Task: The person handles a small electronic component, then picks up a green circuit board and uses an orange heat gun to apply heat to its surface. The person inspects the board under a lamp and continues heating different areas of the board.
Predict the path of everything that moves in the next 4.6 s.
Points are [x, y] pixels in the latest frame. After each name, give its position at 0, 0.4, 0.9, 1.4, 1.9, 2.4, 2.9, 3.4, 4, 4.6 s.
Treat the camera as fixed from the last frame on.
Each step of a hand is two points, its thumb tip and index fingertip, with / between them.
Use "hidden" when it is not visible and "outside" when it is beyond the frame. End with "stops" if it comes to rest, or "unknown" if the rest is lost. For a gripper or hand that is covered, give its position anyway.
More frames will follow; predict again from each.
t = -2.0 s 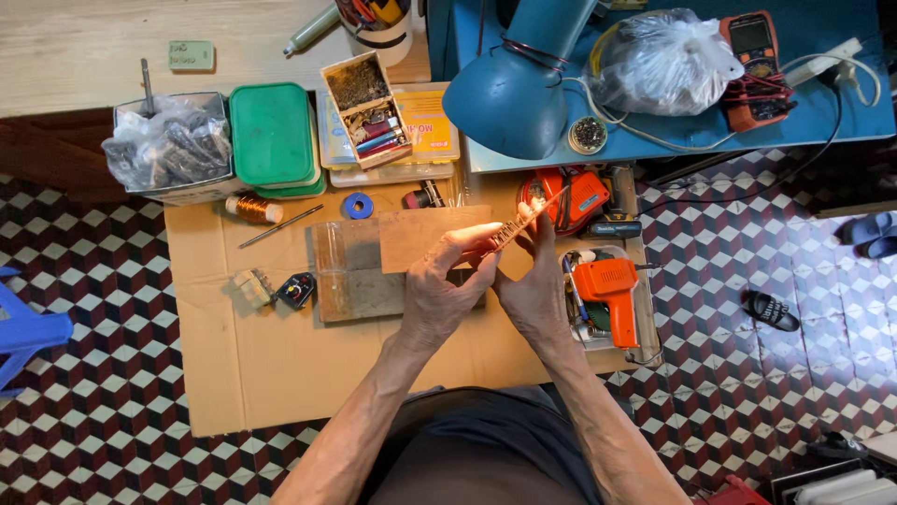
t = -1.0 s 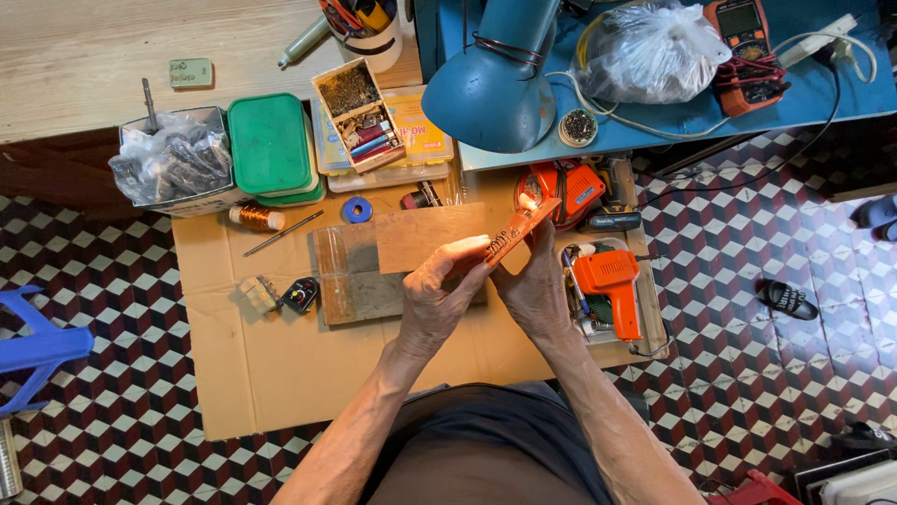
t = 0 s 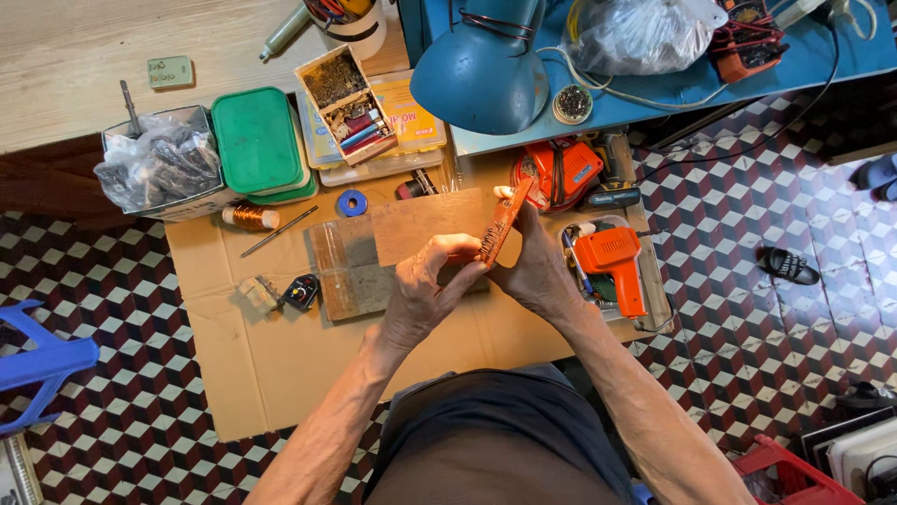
green circuit board: [505, 223] [494, 223] [492, 209] [432, 223] [438, 222] stops
orange soldering heat gun: [610, 254] [610, 254] [610, 254] [602, 247] [610, 253] [564, 260] [508, 256] [511, 251] [510, 243] [509, 241]
left hand: [484, 267]/[471, 244] [474, 265]/[462, 244] [469, 229]/[460, 215] [407, 230]/[414, 225] [407, 225]/[413, 219] stops
right hand: [476, 262]/[507, 192] [474, 265]/[505, 192] [486, 255]/[518, 199] [615, 286]/[645, 268] [614, 293]/[639, 263] [511, 284]/[518, 274] [461, 277]/[467, 275] [463, 273]/[471, 270] [464, 267]/[472, 265] [466, 265]/[473, 264]

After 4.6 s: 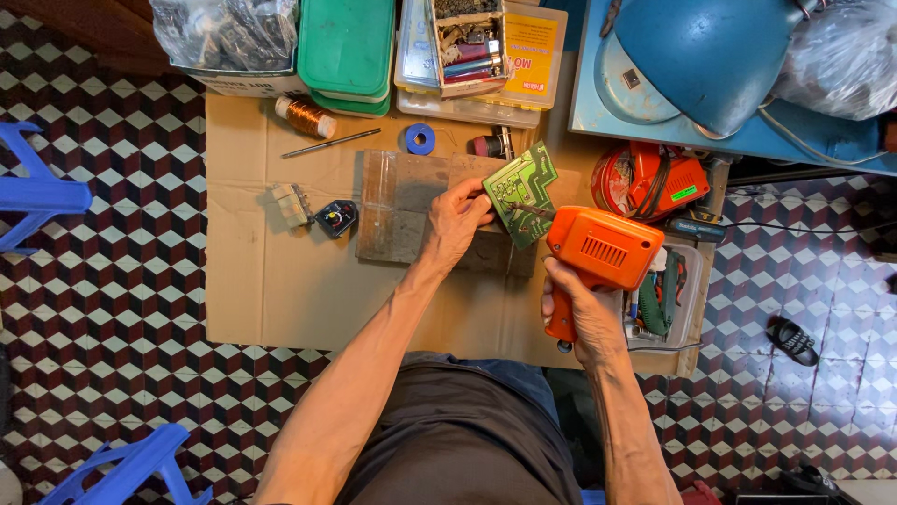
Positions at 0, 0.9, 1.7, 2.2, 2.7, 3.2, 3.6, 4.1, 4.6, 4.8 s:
orange soldering heat gun: [600, 251] outside outside outside [585, 200] [592, 271] [595, 265] stops
right hand: [551, 264]/[554, 263] [482, 43]/[504, 39] [477, 33]/[493, 37] [477, 38]/[493, 52] [535, 219]/[549, 223] [543, 275]/[545, 275] stops

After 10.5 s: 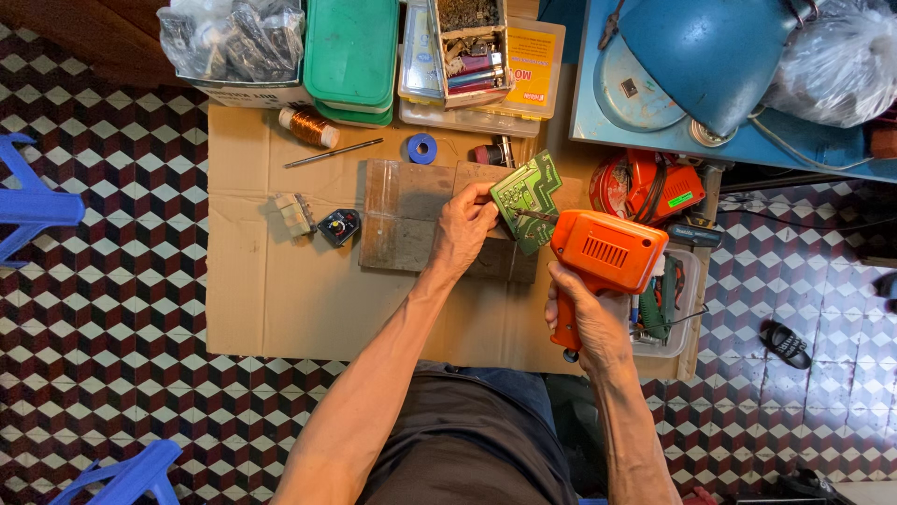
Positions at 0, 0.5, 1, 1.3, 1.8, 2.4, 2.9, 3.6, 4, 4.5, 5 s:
right hand: [555, 269]/[557, 273] [557, 266]/[560, 268] [560, 267]/[562, 267] [559, 268]/[564, 266] [561, 267]/[564, 266] [563, 269]/[561, 273] [545, 260]/[545, 273] [541, 257]/[546, 257] stops

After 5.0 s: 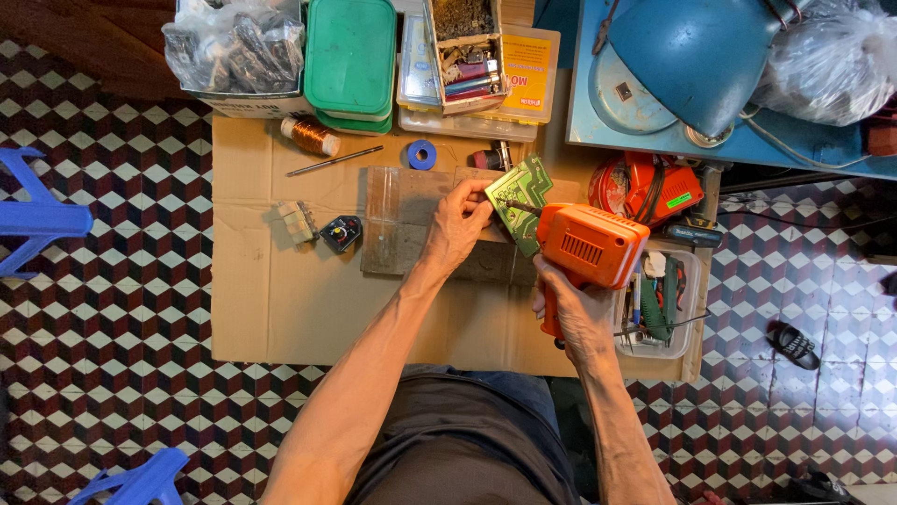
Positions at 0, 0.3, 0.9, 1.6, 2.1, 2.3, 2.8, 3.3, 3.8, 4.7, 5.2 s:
orange soldering heat gun: [590, 248] [590, 247] [587, 253] [569, 265] [578, 262] [579, 263] [589, 262] [593, 256] [594, 255] [599, 254] [601, 252]
right hand: [539, 261]/[542, 262] [538, 260]/[542, 261] [536, 265]/[540, 266] [534, 289]/[537, 275] [537, 286]/[527, 269] [534, 280]/[533, 275] [539, 274]/[543, 272] [542, 269]/[544, 264] stops

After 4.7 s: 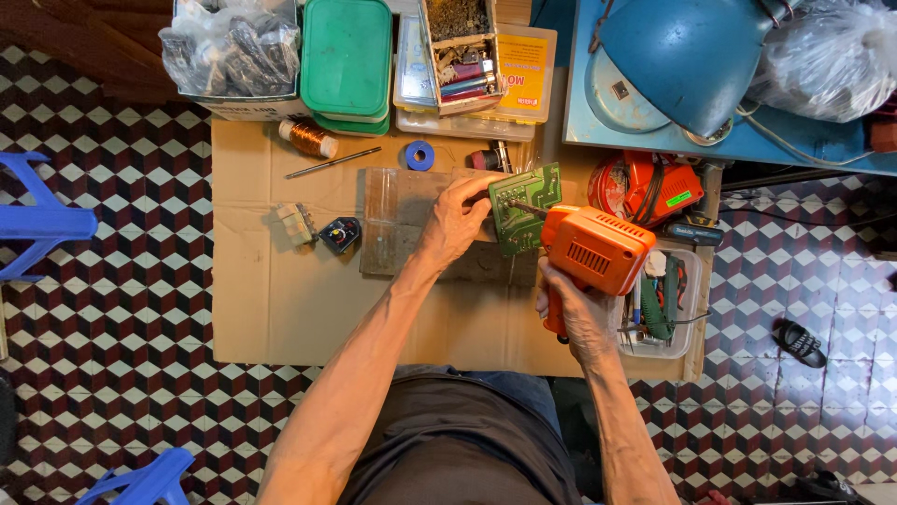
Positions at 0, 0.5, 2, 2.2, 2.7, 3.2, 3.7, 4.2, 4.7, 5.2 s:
green circuit board: [526, 206] [525, 205] [522, 243] [522, 243] [531, 238] [535, 241] [508, 237] [515, 234] [482, 270] [528, 255]
orange soldering heat gun: [597, 251] [598, 249] [541, 54] [527, 19] [525, 19] [521, 9] [504, 16] [509, 7] [543, 84] [708, 323]
left hand: [484, 203]/[504, 178] [486, 197]/[502, 176] [426, 194]/[452, 238] [437, 152]/[436, 139] [540, 276]/[514, 275] [524, 256]/[514, 279] [491, 249]/[489, 260] [504, 248]/[502, 250] [455, 288]/[457, 273] [505, 263]/[503, 251]
right hand: [543, 265]/[546, 262] [542, 264]/[542, 269] [487, 88]/[495, 103] [482, 61]/[493, 84] [482, 57]/[497, 74] [478, 51]/[488, 64] [467, 62]/[481, 76] [472, 55]/[488, 63] [493, 124]/[504, 139] [628, 315]/[618, 297]

